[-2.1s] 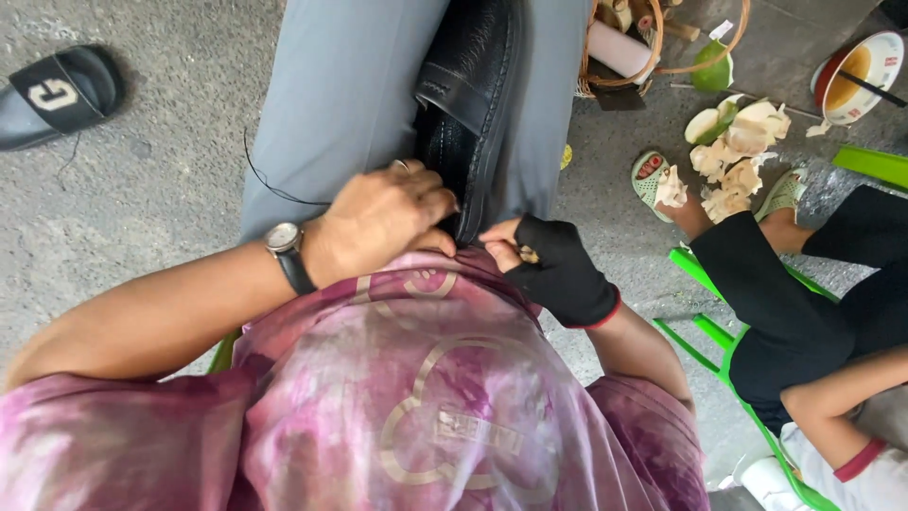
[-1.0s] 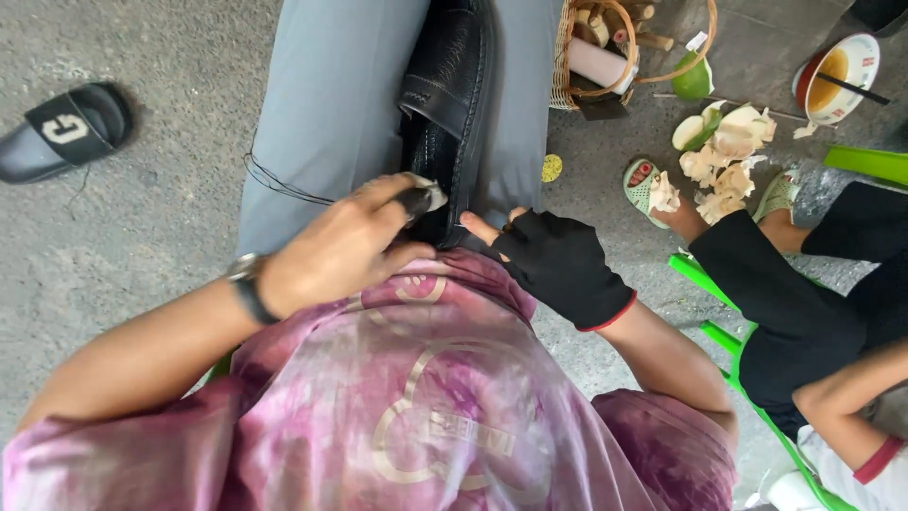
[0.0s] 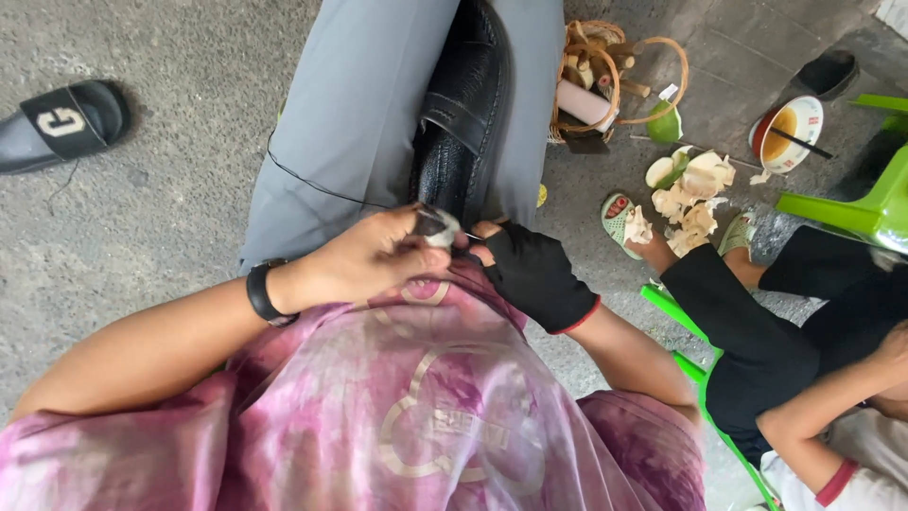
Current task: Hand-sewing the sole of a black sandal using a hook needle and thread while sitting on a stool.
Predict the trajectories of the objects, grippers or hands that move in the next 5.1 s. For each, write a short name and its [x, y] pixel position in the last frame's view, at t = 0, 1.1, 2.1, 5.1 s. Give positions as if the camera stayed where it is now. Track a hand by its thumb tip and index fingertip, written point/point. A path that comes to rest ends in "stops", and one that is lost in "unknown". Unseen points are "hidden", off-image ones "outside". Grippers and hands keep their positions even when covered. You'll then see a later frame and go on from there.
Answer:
hook needle with handle: [477, 238] [476, 255] [447, 240] [485, 226]
left hand: [452, 254]/[443, 250] [439, 265]/[415, 228] [417, 240]/[424, 175] unknown
right hand: [474, 247]/[480, 225] [469, 265]/[469, 255] [447, 248]/[433, 233] [493, 251]/[487, 248]

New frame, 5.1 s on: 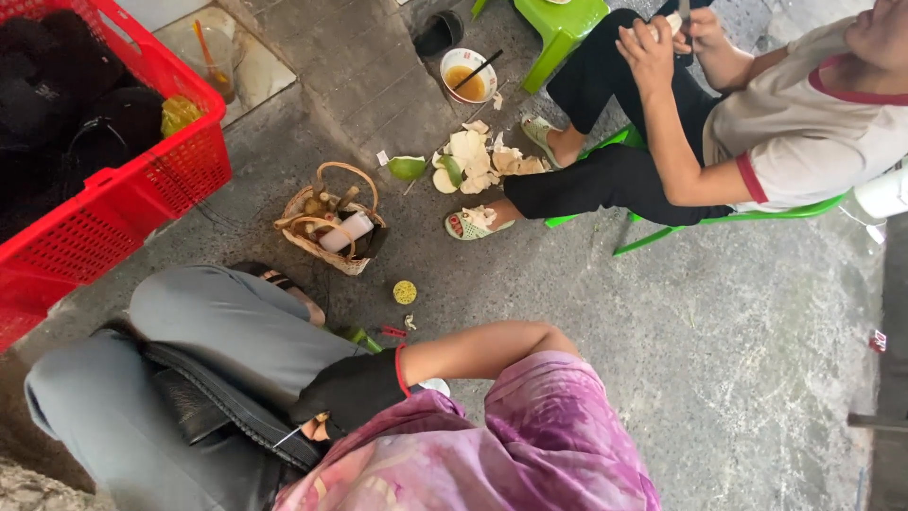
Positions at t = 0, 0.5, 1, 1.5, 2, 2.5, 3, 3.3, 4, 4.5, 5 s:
black leather sandal: hidden hidden [204, 418] [186, 416] [197, 405] [215, 389] [201, 404] [186, 418] [215, 397] [181, 415] [218, 406]
hook needle with handle: [295, 431] [250, 488] [311, 418] [286, 440] [289, 433] [305, 433] [310, 425] [302, 436] [323, 408] [289, 455] [380, 230]
right hand: [321, 432]/[317, 435] [263, 493]/[245, 489] [331, 421]/[294, 412] [303, 431]/[275, 438] [317, 403]/[269, 441] [324, 423]/[286, 437] [321, 427]/[306, 414] [310, 441]/[294, 429] [337, 404]/[308, 413] [287, 464]/[281, 466] [375, 234]/[370, 238]

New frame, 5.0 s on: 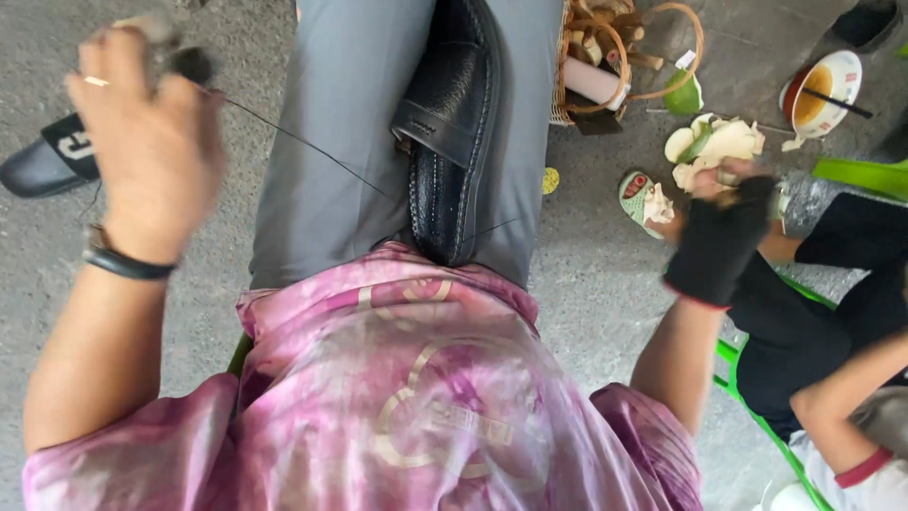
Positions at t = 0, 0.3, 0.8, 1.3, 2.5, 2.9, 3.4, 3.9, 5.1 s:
black leather sandal: [450, 131] [453, 122] [448, 121] [451, 116] [457, 111] [449, 113] [450, 114] [454, 111] [448, 123]
hook needle with handle: [724, 182] [494, 249] [484, 242] [503, 265] [472, 234] [469, 231] [467, 230] [549, 247] hidden
black sewing thread: [319, 150] [314, 169] [296, 211] [300, 213] [327, 164] [309, 156] [308, 158] [325, 168] [316, 183]
left hand: [235, 106]/[208, 86] [441, 260]/[427, 262] [449, 266]/[437, 227] [435, 227]/[412, 228] [461, 247]/[430, 213] [458, 241]/[429, 224] [440, 246]/[437, 207] [471, 250]/[449, 227] [467, 260]/[459, 221]
right hand: [713, 177]/[706, 173] [486, 257]/[484, 236] [484, 241]/[472, 233] [487, 275]/[491, 242] [501, 240]/[460, 213] [486, 239]/[470, 207] [478, 242]/[468, 217] [566, 255]/[556, 237] [845, 385]/[874, 361]

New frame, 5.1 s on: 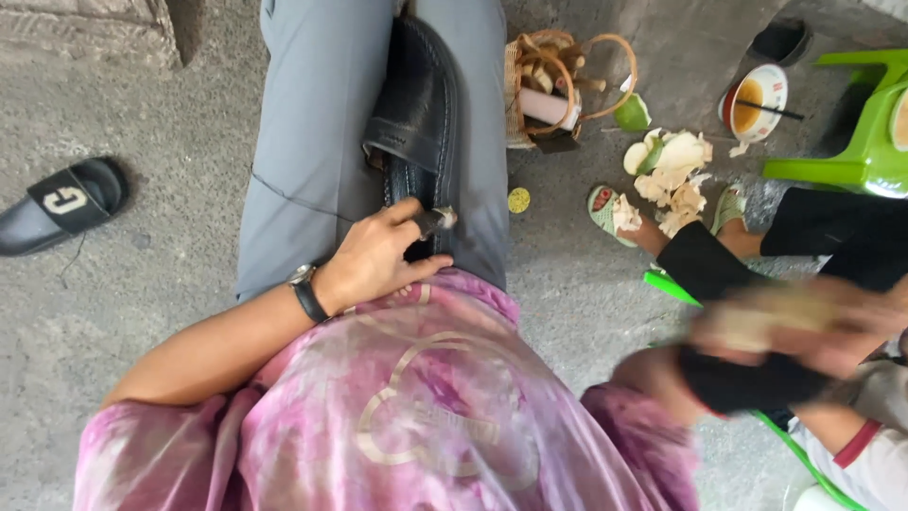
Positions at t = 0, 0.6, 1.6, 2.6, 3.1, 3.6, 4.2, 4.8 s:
black leather sandal: [416, 135] [404, 140] [374, 132] [364, 152] [345, 173] [375, 167] [378, 152] [380, 154]
hook needle with handle: hidden [456, 232] [375, 234] [414, 253] [428, 250] [419, 256] [421, 268] [425, 258]
black sewing thread: [301, 202] hidden hidden [236, 250] [307, 288] [229, 280] [253, 254] [263, 252]
left hand: [448, 261]/[436, 225] [324, 231]/[318, 162] [351, 269]/[343, 214] [376, 288]/[348, 280] [324, 284]/[339, 280] [360, 268]/[343, 233] [407, 278]/[381, 243] [405, 287]/[390, 227]
right hand: [801, 325]/[820, 299] [456, 238]/[446, 198] [395, 250]/[374, 231] [413, 264]/[402, 225] [428, 262]/[429, 224] [428, 264]/[414, 235] [440, 264]/[405, 240] [423, 272]/[416, 234]

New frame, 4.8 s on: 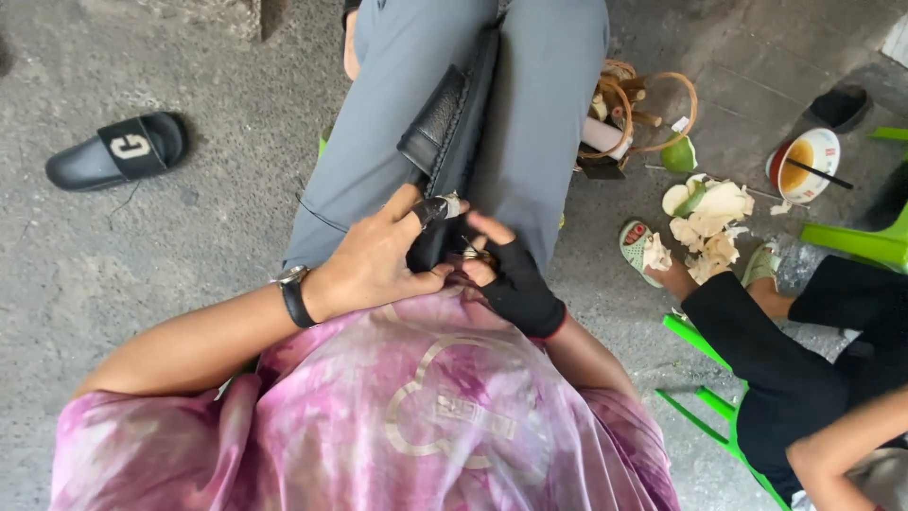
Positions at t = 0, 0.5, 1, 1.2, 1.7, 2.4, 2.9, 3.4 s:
black leather sandal: [450, 146] [457, 144] [456, 134] [455, 141] [453, 146] [462, 149] [477, 150] [496, 144]
hook needle with handle: [468, 255] [485, 291] [536, 286] [520, 281] [471, 269] [577, 263] [511, 261] [527, 261]
black sewing thread: [321, 219] [326, 215] [497, 269] [487, 262] [325, 214] [516, 253] [543, 208] hidden
left hand: [447, 279]/[443, 218] [454, 277]/[450, 226] [463, 269]/[457, 209] [462, 274]/[455, 212] [459, 275]/[453, 219] [464, 282]/[439, 153] [477, 281]/[466, 190] [489, 294]/[505, 196]
right hand: [464, 268]/[464, 230] [508, 277]/[492, 263] [544, 303]/[539, 252] [515, 297]/[513, 249] [475, 276]/[464, 248] [572, 263]/[573, 242] [494, 259]/[493, 248] [512, 262]/[508, 243]

